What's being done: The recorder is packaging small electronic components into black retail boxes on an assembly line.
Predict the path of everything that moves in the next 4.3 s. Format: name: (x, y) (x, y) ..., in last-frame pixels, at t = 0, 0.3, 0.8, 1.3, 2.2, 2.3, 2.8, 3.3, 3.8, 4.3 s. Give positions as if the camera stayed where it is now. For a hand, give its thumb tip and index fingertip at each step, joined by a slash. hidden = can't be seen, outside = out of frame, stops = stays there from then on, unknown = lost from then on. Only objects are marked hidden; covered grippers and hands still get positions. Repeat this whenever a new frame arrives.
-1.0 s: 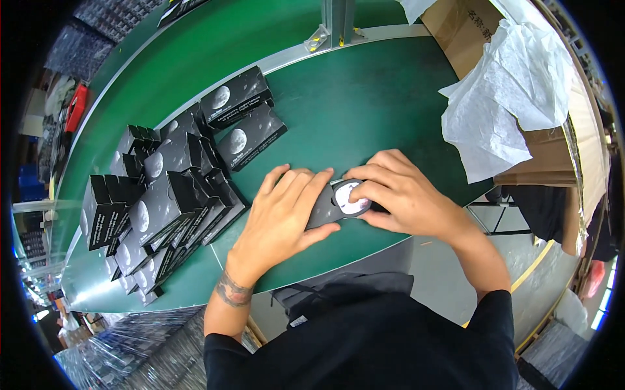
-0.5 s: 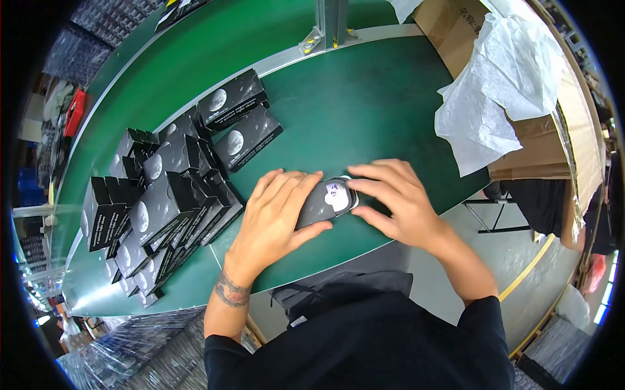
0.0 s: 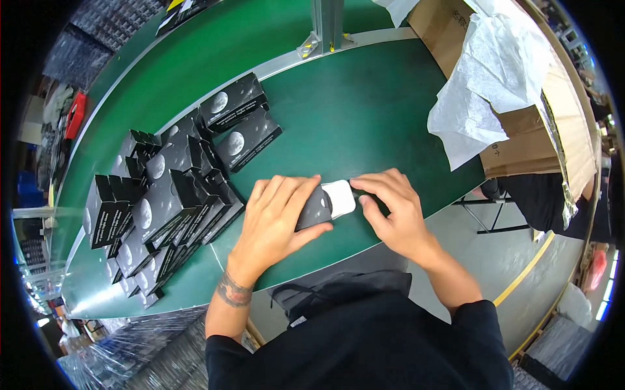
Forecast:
black retail box with moon print: (308, 208) (322, 207) (369, 195) (365, 194) (267, 121) (269, 121) (286, 143) (271, 117) (280, 103) (280, 103)
left hand: (321, 228)/(316, 179) (335, 237)/(303, 185) (379, 215)/(356, 169) (384, 209)/(365, 157) (269, 260)/(254, 254) (272, 259)/(258, 252) (271, 260)/(262, 253) (271, 257)/(261, 249) (276, 254)/(265, 245) (285, 241)/(278, 234)
right hand: (365, 205)/(353, 186) (334, 249)/(340, 192) (388, 209)/(387, 181) (366, 226)/(382, 181) (281, 147)/(271, 115) (281, 148)/(272, 120) (292, 159)/(277, 140) (271, 140)/(251, 119) (243, 175)/(222, 119) (324, 308)/(309, 270)

